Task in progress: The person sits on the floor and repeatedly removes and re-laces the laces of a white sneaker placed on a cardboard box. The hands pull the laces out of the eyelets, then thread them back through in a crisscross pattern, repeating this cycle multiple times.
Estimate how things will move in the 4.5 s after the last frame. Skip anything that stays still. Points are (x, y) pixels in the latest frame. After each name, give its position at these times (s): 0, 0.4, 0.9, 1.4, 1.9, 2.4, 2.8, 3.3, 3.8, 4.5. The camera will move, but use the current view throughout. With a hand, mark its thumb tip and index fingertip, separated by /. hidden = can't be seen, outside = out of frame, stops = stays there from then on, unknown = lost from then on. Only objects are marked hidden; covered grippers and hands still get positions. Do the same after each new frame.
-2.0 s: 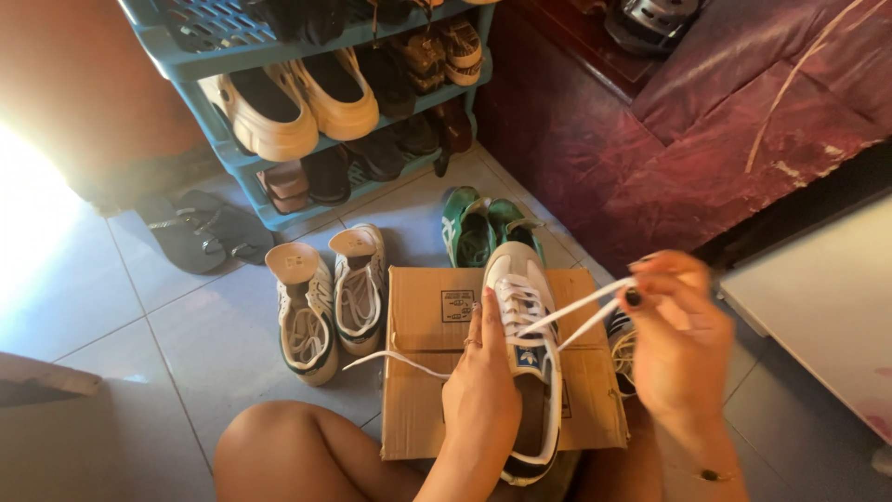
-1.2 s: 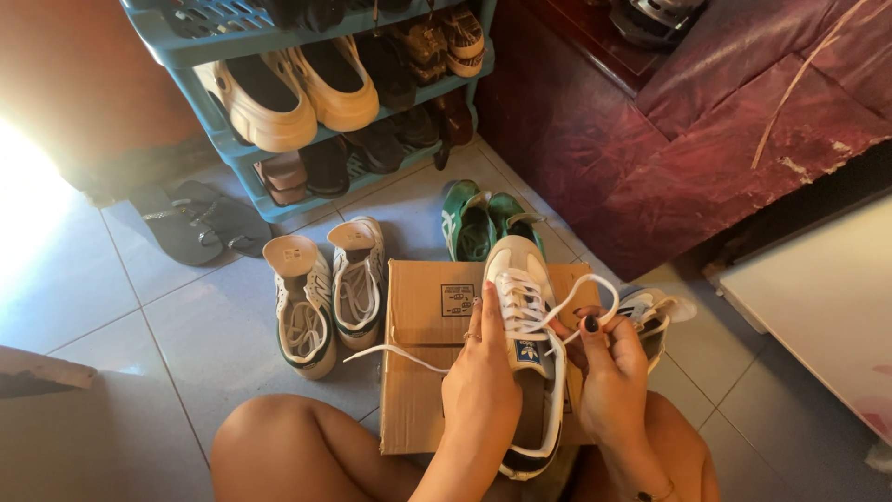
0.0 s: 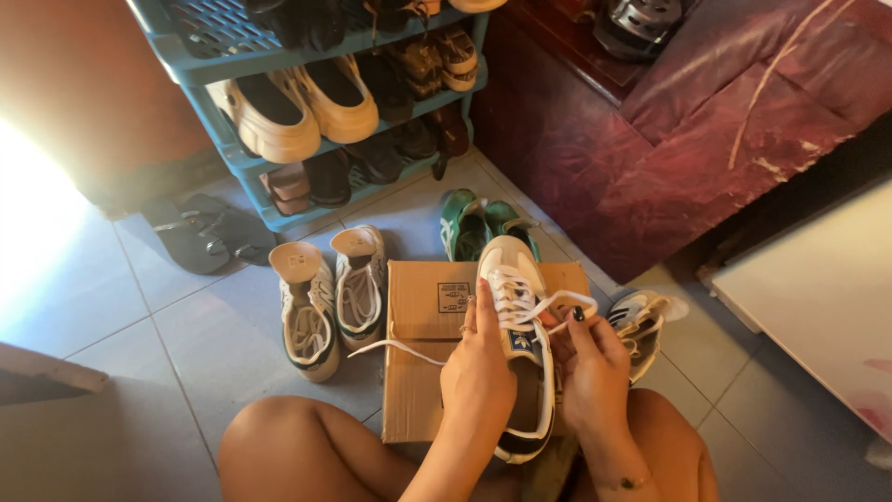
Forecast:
white sneaker with black stripes: (519, 343) (519, 341) (520, 340) (525, 336) (527, 323) (528, 337) (524, 338) (525, 334) (520, 325) (521, 342)
white shoelace: (534, 308) (534, 305) (538, 307) (541, 324) (531, 325) (541, 314) (544, 314) (524, 297) (523, 300) (520, 321)
left hand: (495, 361)/(473, 279) (497, 361)/(474, 279) (494, 359)/(476, 279) (508, 354)/(492, 314) (632, 390)/(665, 338) (513, 330)/(534, 282) (517, 324)/(534, 275) (489, 299)/(498, 267) (543, 435)/(567, 395) (503, 343)/(466, 292)
right hand: (578, 318)/(565, 312) (566, 331)/(565, 320) (586, 308)/(589, 291) (677, 347)/(654, 342) (591, 392)/(593, 376) (584, 346)/(577, 341) (538, 341)/(552, 332) (547, 360)/(553, 349) (531, 317)/(532, 304) (517, 305)/(516, 317)

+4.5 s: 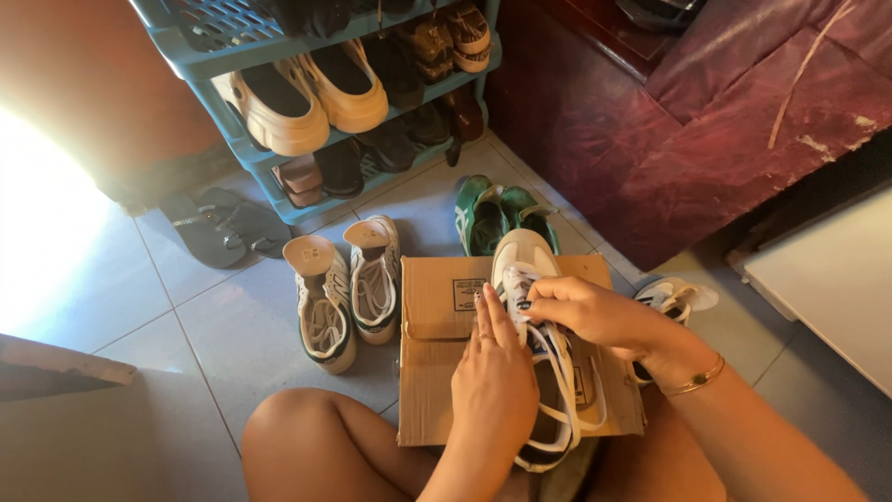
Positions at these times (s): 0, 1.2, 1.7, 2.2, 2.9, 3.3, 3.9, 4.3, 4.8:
white sneaker with black stripes: (538, 346) (527, 345) (530, 346) (528, 348) (536, 370) (526, 338) (540, 353) (551, 349) (538, 346)
white shoelace: (537, 323) (526, 342) (530, 313) (524, 311) (397, 283) (516, 308) (545, 318) (563, 318) (535, 292)
left hand: (519, 347)/(480, 294) (499, 352)/(464, 297) (498, 352)/(473, 294) (502, 353)/(470, 291) (508, 354)/(497, 326) (509, 343)/(485, 293) (497, 323)/(501, 297) (534, 352)/(545, 298) (523, 351)/(498, 274)
right hand: (533, 307)/(532, 320) (493, 308)/(512, 310) (547, 279)/(567, 334) (539, 266)/(540, 292) (449, 269)/(445, 283) (547, 399)/(531, 393) (556, 377)/(553, 378) (596, 345)/(595, 341) (556, 319)/(558, 320)

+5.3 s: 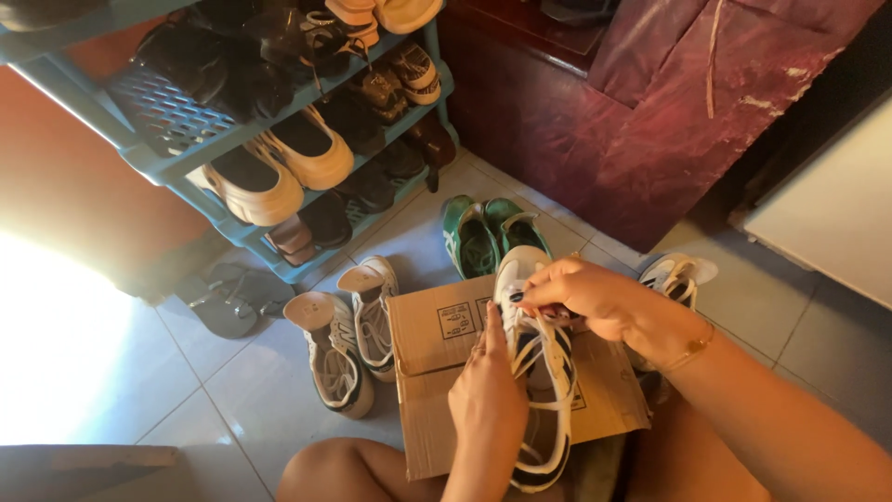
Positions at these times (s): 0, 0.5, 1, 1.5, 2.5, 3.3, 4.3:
white shoelace: (537, 332) (536, 324) (547, 325) stops
left hand: (503, 382)/(480, 305) (518, 375)/(482, 301) (536, 371)/(484, 311) (520, 339)/(488, 313) (518, 337)/(493, 324) (523, 341)/(496, 326) (542, 342)/(495, 317)
right hand: (516, 301)/(522, 313) (551, 334)/(556, 329) (563, 338)/(550, 324) (574, 269)/(570, 262) (576, 336)/(577, 334) (588, 335)/(576, 324) (590, 333)/(573, 326)

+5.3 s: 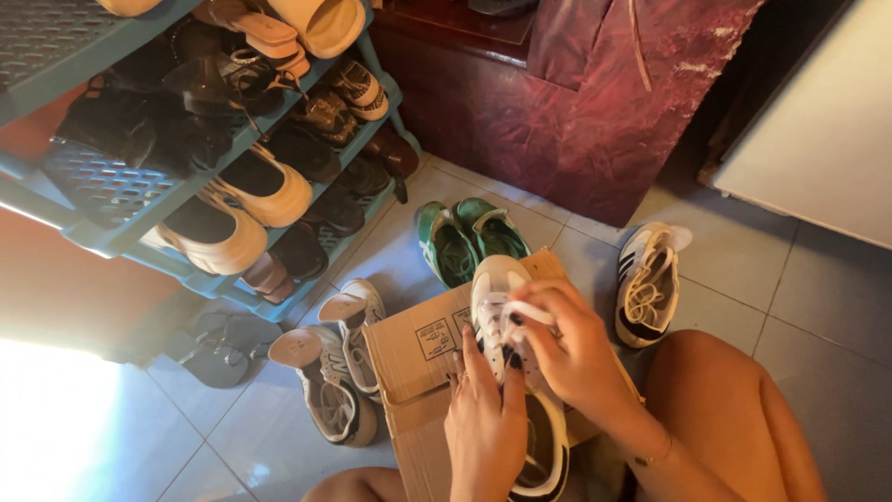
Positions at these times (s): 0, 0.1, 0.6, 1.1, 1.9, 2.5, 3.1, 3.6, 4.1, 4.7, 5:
white shoelace: (511, 314) (510, 316) (502, 344) (504, 354) (509, 327) (504, 334) (510, 330) (518, 325) (522, 325) (522, 320) (529, 319)
left hand: (512, 364)/(464, 336) (511, 360)/(465, 333) (502, 386)/(457, 335) (506, 422)/(489, 371) (495, 382)/(466, 331) (490, 363)/(457, 327) (489, 360)/(461, 322) (492, 362)/(463, 326) stops
right hand: (528, 325)/(521, 306) (522, 323)/(515, 306) (533, 437)/(536, 415) (545, 368)/(541, 352) (525, 317)/(528, 315) (524, 335)/(526, 328) (531, 341)/(524, 332) (539, 347)/(525, 331) (540, 344)/(528, 322) (529, 351)/(520, 334) (618, 249)/(611, 233)

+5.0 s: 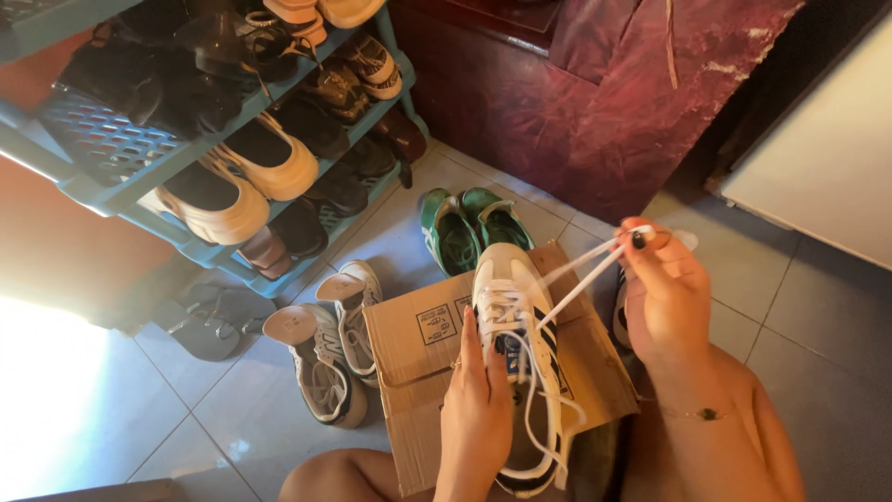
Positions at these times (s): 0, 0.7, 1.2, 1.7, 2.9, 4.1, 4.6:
white shoelace: (534, 307) (522, 315) (527, 315) (520, 314) (495, 303) (525, 360) (504, 328)
right hand: (631, 242)/(625, 225) (574, 288)/(576, 285) (562, 314)/(557, 293) (545, 331)/(544, 288) (482, 325)/(505, 337) (469, 335)/(504, 327) (506, 305)/(500, 304)

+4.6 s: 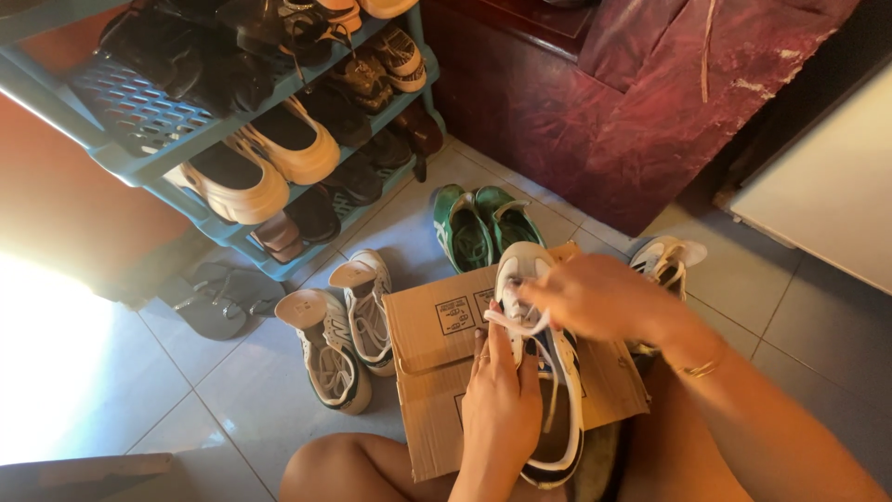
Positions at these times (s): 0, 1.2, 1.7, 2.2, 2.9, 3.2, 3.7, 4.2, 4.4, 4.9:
white shoelace: (525, 323) (524, 305) (561, 328) (552, 326) (550, 336) (524, 329) (545, 357) (552, 356) stops
left hand: (530, 359)/(491, 314) (517, 368)/(470, 327) (540, 373)/(483, 312) (513, 339)/(511, 289) (561, 448)/(585, 432) (579, 475)/(605, 454) (508, 345)/(472, 303) (518, 342)/(479, 311) stops
right hand: (529, 301)/(521, 300) (542, 270)/(536, 271) (588, 311)/(593, 323) (613, 431)/(609, 429) (689, 314)/(671, 317) (556, 383)/(544, 370) (498, 304)/(509, 303) (491, 312)/(522, 313) (495, 299)/(510, 311) (495, 303)/(521, 323)

